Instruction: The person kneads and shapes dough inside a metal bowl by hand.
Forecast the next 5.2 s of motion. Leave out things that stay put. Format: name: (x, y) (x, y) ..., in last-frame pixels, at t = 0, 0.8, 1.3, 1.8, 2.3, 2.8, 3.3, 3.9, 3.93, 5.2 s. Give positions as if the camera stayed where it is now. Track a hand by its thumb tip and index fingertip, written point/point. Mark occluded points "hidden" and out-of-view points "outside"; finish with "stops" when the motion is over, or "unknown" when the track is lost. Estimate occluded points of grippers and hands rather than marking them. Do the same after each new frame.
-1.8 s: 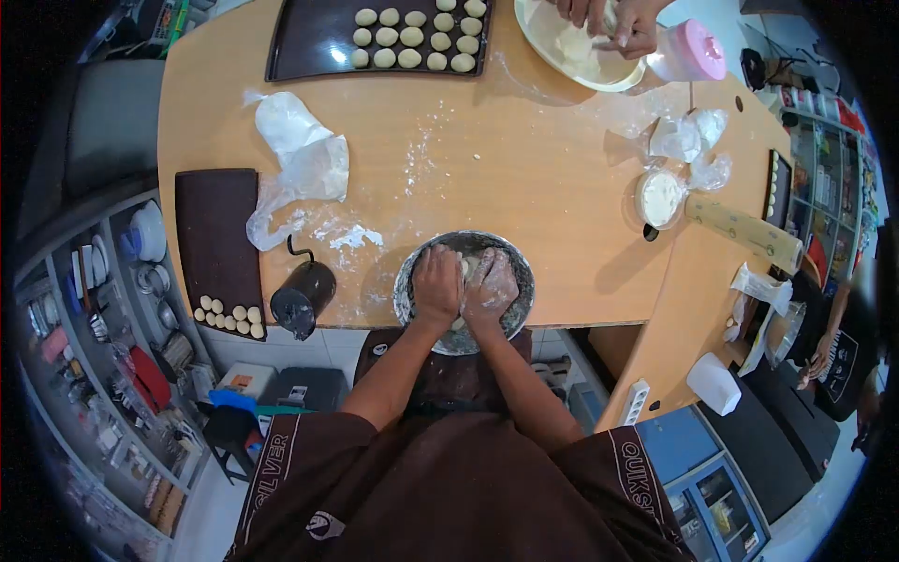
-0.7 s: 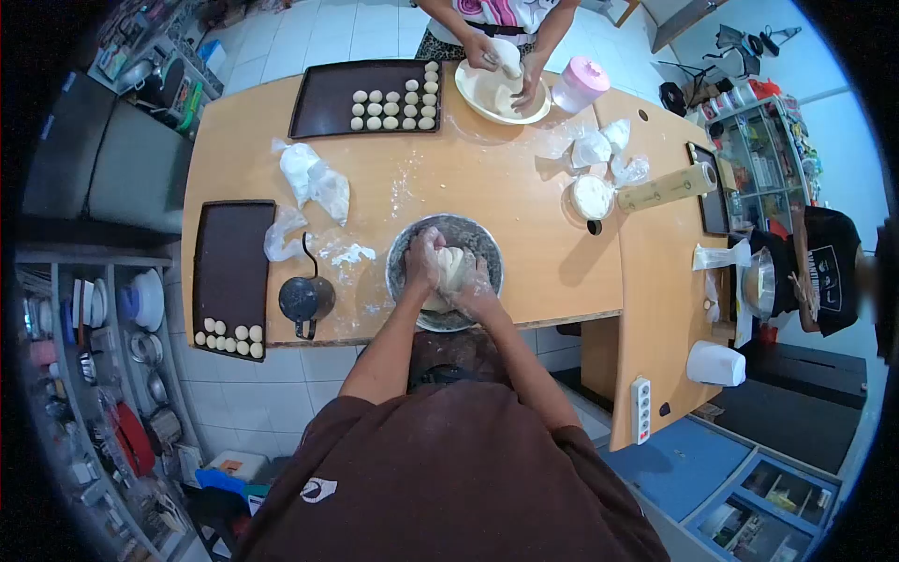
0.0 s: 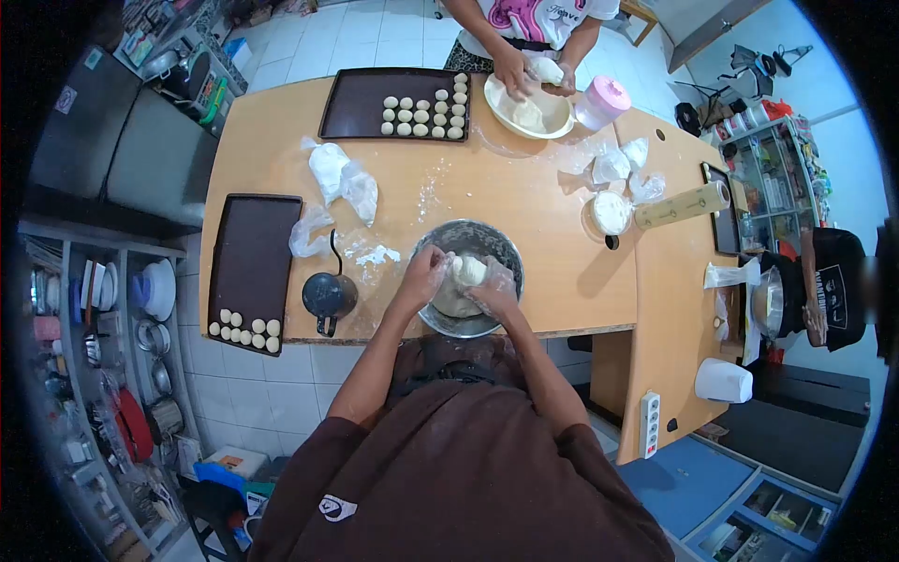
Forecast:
large lump of pale dough: (461, 284) (486, 243) (464, 270) (445, 295) (445, 290) (455, 292) stops
left hand: (449, 256)/(443, 259) (462, 199)/(475, 203) (456, 242)/(449, 260) (446, 276)/(437, 284) (451, 260)/(447, 274) (449, 264)/(445, 274) (446, 248)/(463, 264) (403, 221)/(445, 246) (405, 225)/(441, 248) (422, 238)/(454, 253)
right hand: (458, 290)/(478, 266) (480, 256)/(502, 225) (470, 267)/(480, 253) (449, 291)/(478, 265) (440, 294)/(456, 269) (447, 293)/(459, 280) (455, 275)/(441, 272) (454, 274)/(468, 260) (457, 271)/(470, 259) (468, 266)/(463, 266)

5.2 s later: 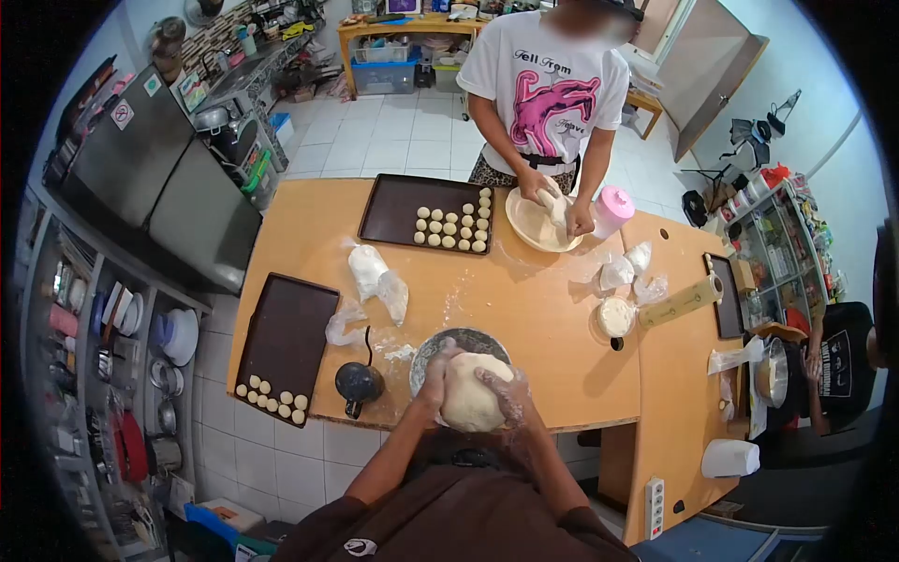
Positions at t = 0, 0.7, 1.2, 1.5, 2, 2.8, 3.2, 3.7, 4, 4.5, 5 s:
left hand: (448, 343)/(474, 357) (460, 352)/(474, 357) (466, 362)/(473, 364) (508, 389)/(487, 370) (445, 343)/(457, 348) (453, 355)/(457, 355) (475, 372)/(473, 374) (457, 347)/(467, 355) (450, 349)/(458, 351) (484, 377)/(471, 373) (453, 350)/(464, 369)
right hand: (485, 369)/(481, 368) (485, 362)/(485, 355) (481, 373)/(479, 373) (484, 366)/(487, 371) (539, 355)/(505, 354) (481, 378)/(489, 364) (472, 391)/(479, 372) (521, 366)/(494, 362) (485, 366)/(481, 369) (462, 395)/(466, 378) (509, 373)/(489, 368)

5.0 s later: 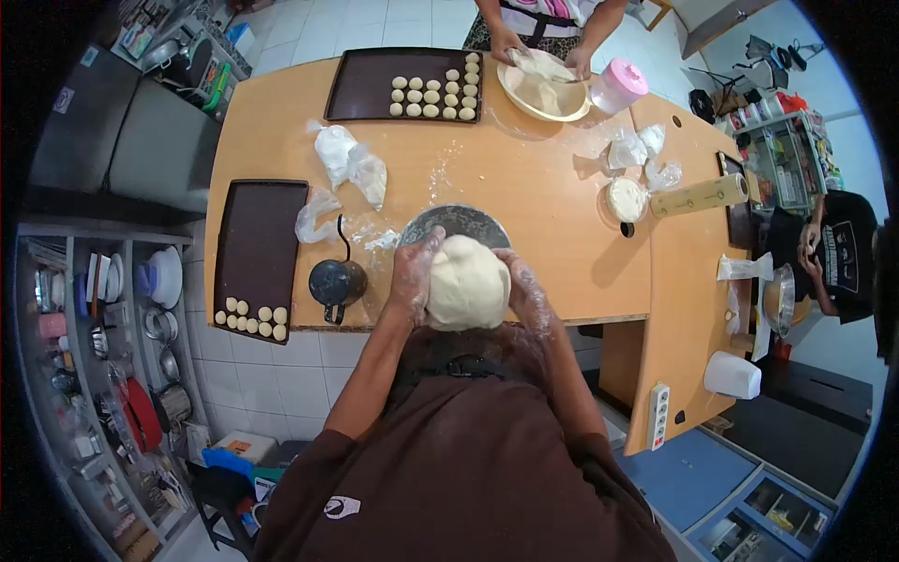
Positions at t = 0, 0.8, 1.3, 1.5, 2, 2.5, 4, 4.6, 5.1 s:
large lump of pale dough: (466, 284) (463, 301) (474, 285) (469, 275) (471, 275) (458, 272) (454, 254) (464, 253) (466, 254)
left hand: (441, 232)/(455, 256) (488, 268)/(480, 267) (452, 237)/(470, 237) (446, 238)/(464, 237) (487, 258)/(465, 249) (407, 223)/(426, 227) (425, 220)/(426, 243) (450, 236)/(439, 254) (447, 227)/(439, 252)
right hand: (510, 259)/(486, 253) (476, 264)/(477, 260) (544, 214)/(482, 214) (481, 255)/(471, 235) (452, 295)/(456, 263) (482, 260)/(471, 245) (452, 268)/(467, 276) (431, 275)/(429, 266) (438, 285)/(433, 272)

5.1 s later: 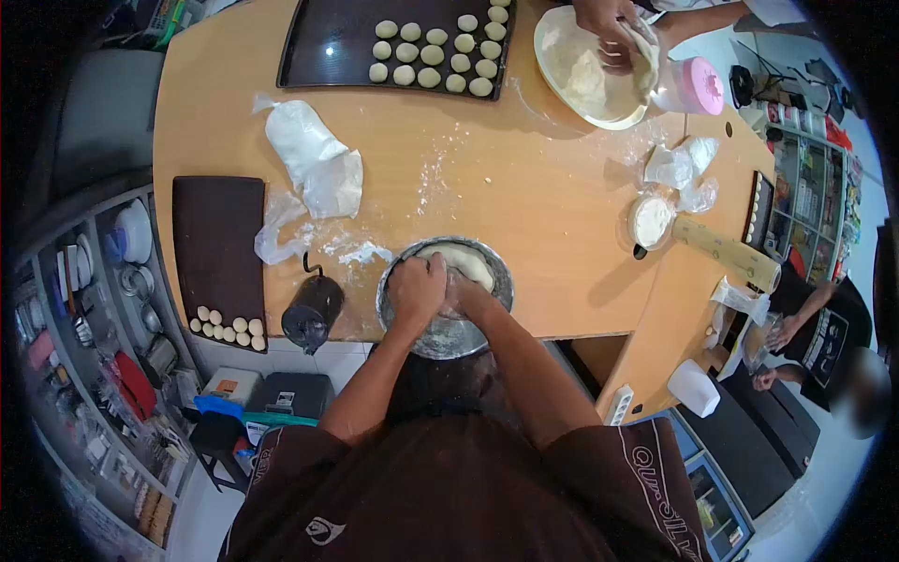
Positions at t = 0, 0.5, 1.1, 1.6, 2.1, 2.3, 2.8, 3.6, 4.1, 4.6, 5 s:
large lump of pale dough: (457, 274) (455, 279) (449, 284) (439, 273) (434, 275) (434, 274) (441, 273) (447, 273) (453, 268) (450, 278) (441, 286)
left hand: (438, 253)/(426, 275) (439, 254)/(423, 270) (454, 283)/(440, 279) (462, 320)/(449, 299) (461, 314)/(452, 295) (457, 313)/(451, 294) (480, 299)/(472, 278) (443, 265)/(425, 264) (463, 257)/(439, 254) (445, 282)/(437, 276) (424, 310)/(421, 293)
right hand: (422, 303)/(418, 279) (421, 305)/(423, 283) (474, 293)/(473, 313) (447, 279)/(459, 272) (439, 281)/(454, 276) (435, 280)/(453, 277) (461, 268)/(462, 279) (423, 320)/(425, 303) (409, 303)/(412, 280) (409, 327)/(414, 293) (439, 297)/(445, 266)

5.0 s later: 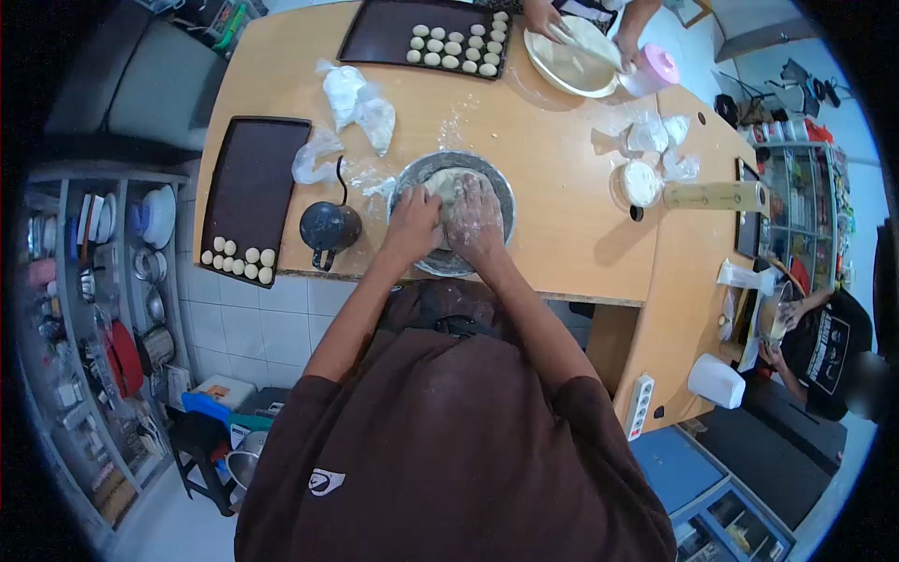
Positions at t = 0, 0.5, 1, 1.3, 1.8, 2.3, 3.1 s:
large lump of pale dough: (454, 204) (448, 213) (448, 228) (448, 230) (449, 239) (465, 219) (476, 231)
left hand: (437, 227)/(435, 207) (437, 236)/(435, 211) (418, 213)/(409, 190) (414, 210)/(407, 190) (422, 202)/(404, 194) (433, 195)/(414, 182) (488, 173)/(485, 187)
right hand: (451, 220)/(459, 184) (456, 216)/(468, 182) (457, 233)/(474, 199) (461, 235)/(473, 208) (463, 251)/(471, 226) (491, 228)/(500, 208) (539, 214)/(521, 192)

